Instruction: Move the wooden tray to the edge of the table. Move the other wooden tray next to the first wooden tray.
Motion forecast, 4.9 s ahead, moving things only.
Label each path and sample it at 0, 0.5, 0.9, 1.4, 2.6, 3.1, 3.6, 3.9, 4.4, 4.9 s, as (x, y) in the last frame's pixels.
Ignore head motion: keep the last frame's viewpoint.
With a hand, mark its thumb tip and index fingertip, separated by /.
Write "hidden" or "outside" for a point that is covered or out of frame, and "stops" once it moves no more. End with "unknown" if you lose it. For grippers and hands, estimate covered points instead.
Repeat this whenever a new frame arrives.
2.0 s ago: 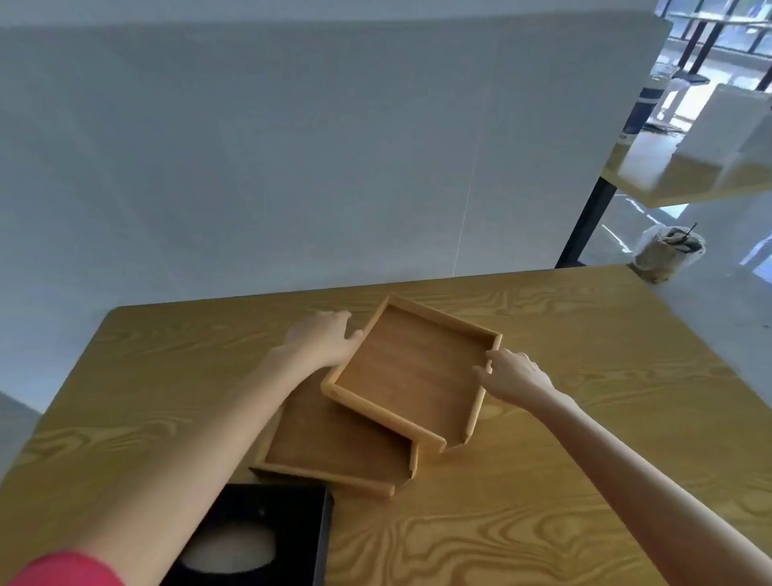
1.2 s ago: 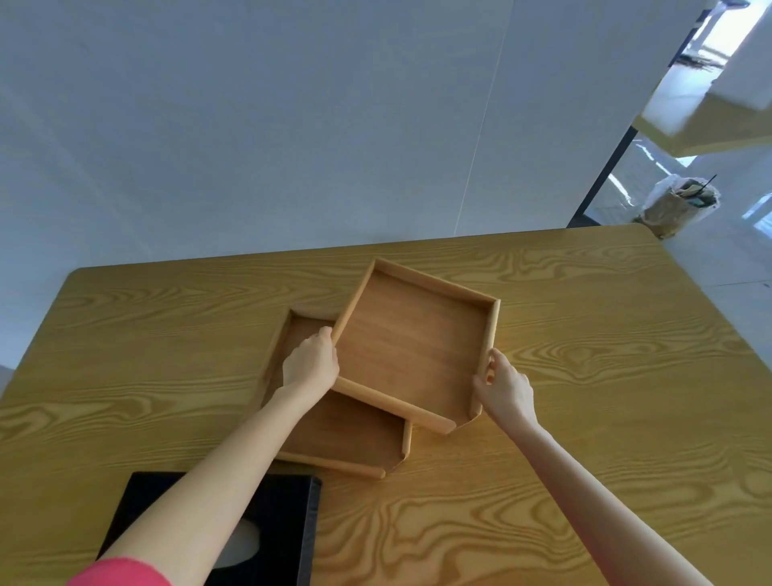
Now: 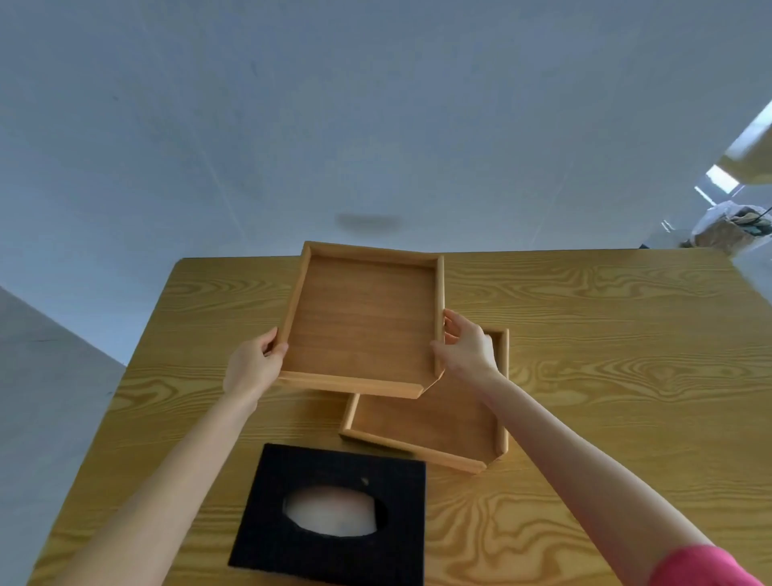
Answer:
square wooden tray: (364, 319) (299, 311) (296, 319) (316, 317) (317, 300) (369, 295) stops
square wooden tray: (431, 399) (431, 399) (431, 399) (431, 399) (431, 399) (431, 399) (431, 399) (431, 399) (431, 399) (487, 391)
left hand: (283, 341)/(271, 324) (218, 334)/(209, 323) (223, 339)/(215, 330) (250, 346)/(241, 338) (252, 321)/(242, 312) (312, 316)/(299, 301) (358, 344)/(356, 316) (359, 345)/(356, 316) (410, 397)/(416, 362) (448, 443)/(454, 427)
right hand: (437, 345)/(443, 310) (363, 326)/(366, 298) (357, 330)/(360, 305) (378, 323)/(382, 297) (375, 309)/(374, 287) (431, 302)/(427, 286) (383, 344)/(386, 310) (383, 344)/(386, 311) (418, 385)/(421, 346) (463, 451)/(447, 429)

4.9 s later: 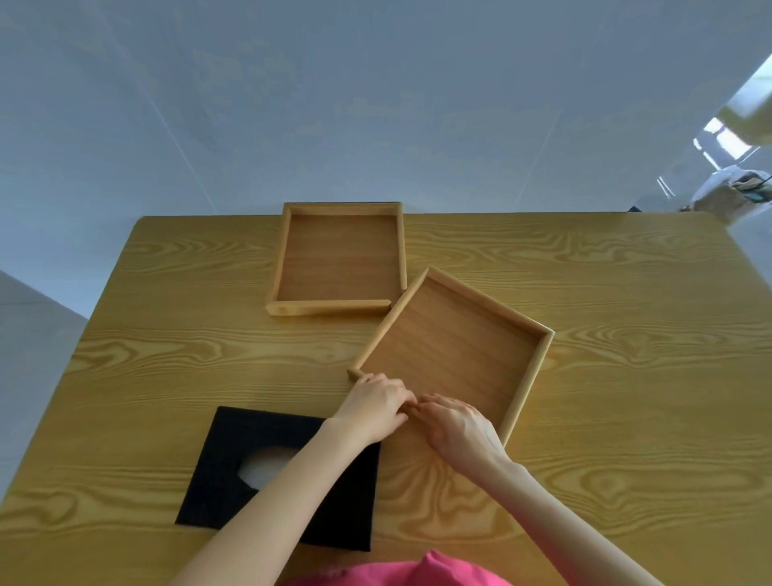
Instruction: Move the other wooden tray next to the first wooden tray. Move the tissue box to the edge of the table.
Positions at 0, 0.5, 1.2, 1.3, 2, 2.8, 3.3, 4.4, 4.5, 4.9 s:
square wooden tray: (454, 356) (470, 343) (476, 298) (475, 292) (469, 259) stops
black tissue box: (283, 476) (283, 476) (283, 476) (283, 476) (283, 476) (283, 476) (283, 476) (316, 437) (327, 414) (339, 384)
left hand: (409, 407)/(418, 391) (437, 411)/(455, 386) (445, 352)/(463, 326) (447, 349)/(464, 322) (451, 306)/(457, 287) (446, 313)/(450, 289) (386, 356)/(389, 321) (331, 404)/(339, 363) (340, 387)/(346, 347) (346, 358)/(347, 322)
right hand: (423, 415)/(410, 394) (469, 409)/(455, 397) (495, 361)/(484, 338) (496, 357)/(485, 333) (483, 315)/(478, 291) (474, 320)/(474, 291) (412, 360)/(417, 327) (347, 414)/(348, 375) (355, 396)/(357, 357) (362, 361)/(362, 327)

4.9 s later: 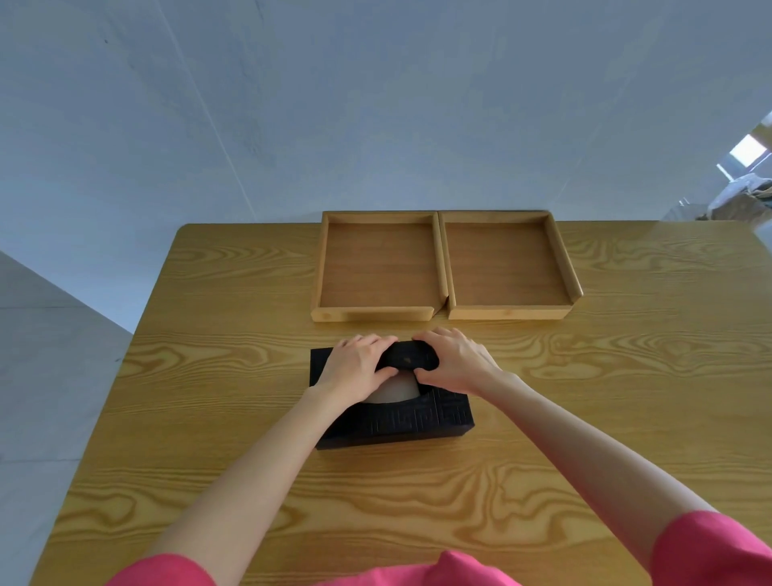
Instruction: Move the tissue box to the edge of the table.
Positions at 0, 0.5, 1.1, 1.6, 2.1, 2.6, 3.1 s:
black tissue box: (391, 390) (389, 389) (384, 391) (330, 356) (262, 297) (219, 252) (217, 234)
left hand: (397, 364)/(395, 329) (346, 380)/(323, 335) (327, 401)/(312, 395) (267, 364)/(256, 360) (199, 301)/(198, 299) (163, 255)/(171, 254) (170, 234)/(175, 234)
right hand: (414, 367)/(410, 334) (432, 386)/(458, 347) (431, 394)/(444, 376) (379, 359)/(392, 339) (306, 293)/(325, 279) (257, 249)/(282, 243) (251, 228)/(267, 227)

